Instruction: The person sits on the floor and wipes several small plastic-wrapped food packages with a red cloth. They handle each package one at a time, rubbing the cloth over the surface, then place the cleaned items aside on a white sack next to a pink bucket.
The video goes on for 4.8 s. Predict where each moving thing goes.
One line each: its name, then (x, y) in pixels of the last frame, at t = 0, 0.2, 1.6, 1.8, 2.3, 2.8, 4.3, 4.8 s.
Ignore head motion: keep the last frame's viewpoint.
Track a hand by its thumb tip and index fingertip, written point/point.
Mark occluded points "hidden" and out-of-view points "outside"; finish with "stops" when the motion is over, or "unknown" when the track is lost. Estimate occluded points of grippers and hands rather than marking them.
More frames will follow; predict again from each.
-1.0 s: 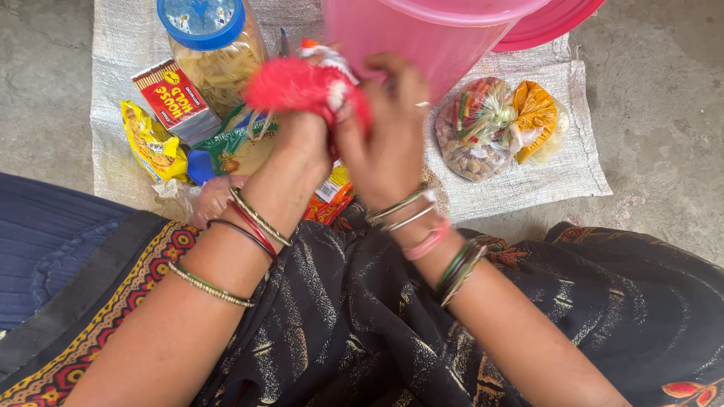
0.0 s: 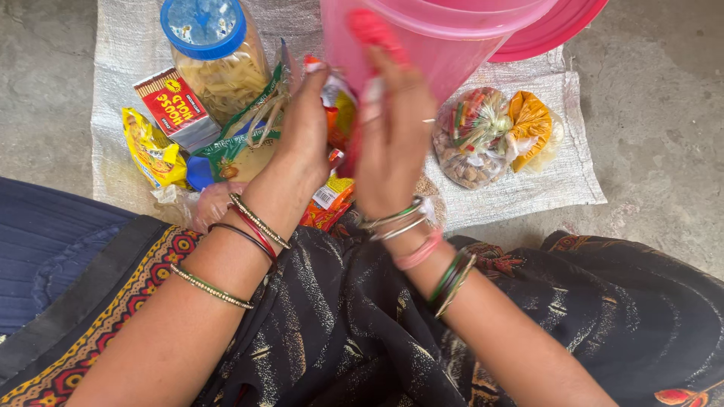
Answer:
red cloth with white spots: (371, 51) (371, 120) (396, 103) (339, 83) (373, 93) (364, 86) (393, 100) (386, 111)
orange Yippee noodle packet: (336, 104) (357, 129) (359, 108) (351, 135) (370, 136) (365, 137) (352, 92) (345, 111)
left hand: (331, 72)/(365, 75) (353, 91)/(374, 110) (341, 95)/(352, 86) (348, 106)/(363, 92) (370, 119)/(388, 115) (370, 124)/(385, 117) (361, 98)/(352, 100) (341, 81)/(323, 84)
right hand: (383, 110)/(381, 80) (397, 82)/(386, 78) (409, 98)/(414, 62) (367, 110)/(371, 78) (400, 103)/(397, 92) (395, 99)/(390, 91) (377, 105)/(399, 82) (398, 87)/(406, 62)

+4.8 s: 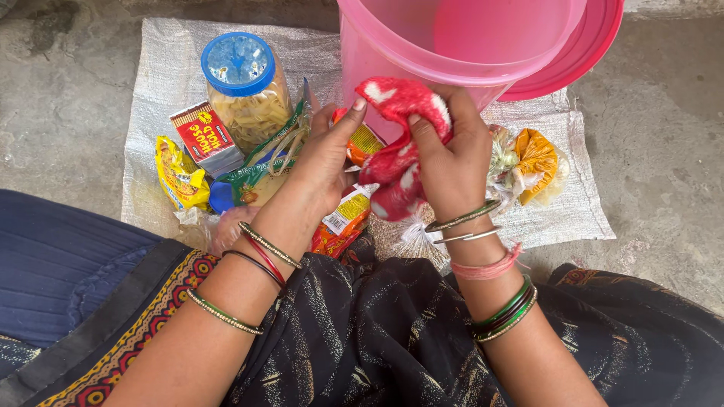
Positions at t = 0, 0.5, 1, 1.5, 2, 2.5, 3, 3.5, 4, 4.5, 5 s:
red cloth with white spots: (399, 141) (414, 171) (430, 166) (446, 191) (528, 191) (536, 191) (461, 203) (416, 222) (405, 223) (406, 221) (409, 205)
orange Yippee noodle packet: (360, 140) (378, 154) (386, 160) (394, 172) (484, 168) (522, 163) (526, 207) (530, 256) stops
orange Yippee noodle packet: (346, 213) (346, 213) (346, 213) (346, 213) (346, 213) (346, 213) (346, 213) (346, 213) (350, 211) (356, 212) (365, 198)
left hand: (356, 111)/(339, 113) (366, 123)/(380, 111) (359, 111)/(389, 100) (375, 136)/(381, 145) (402, 167)/(401, 170) (402, 170)/(403, 177) (396, 170)/(392, 176) (377, 185)/(363, 186) (344, 227)/(350, 207) (346, 224)/(353, 208) (356, 175)/(357, 171)
right hand: (411, 119)/(419, 97) (453, 120)/(452, 109) (446, 117)/(431, 123) (424, 178)/(428, 153) (518, 176)/(539, 146) (548, 169)/(569, 155) (454, 180)/(463, 159) (403, 207)/(405, 173) (396, 214)/(392, 183) (397, 211)/(395, 180) (400, 153)/(411, 146)

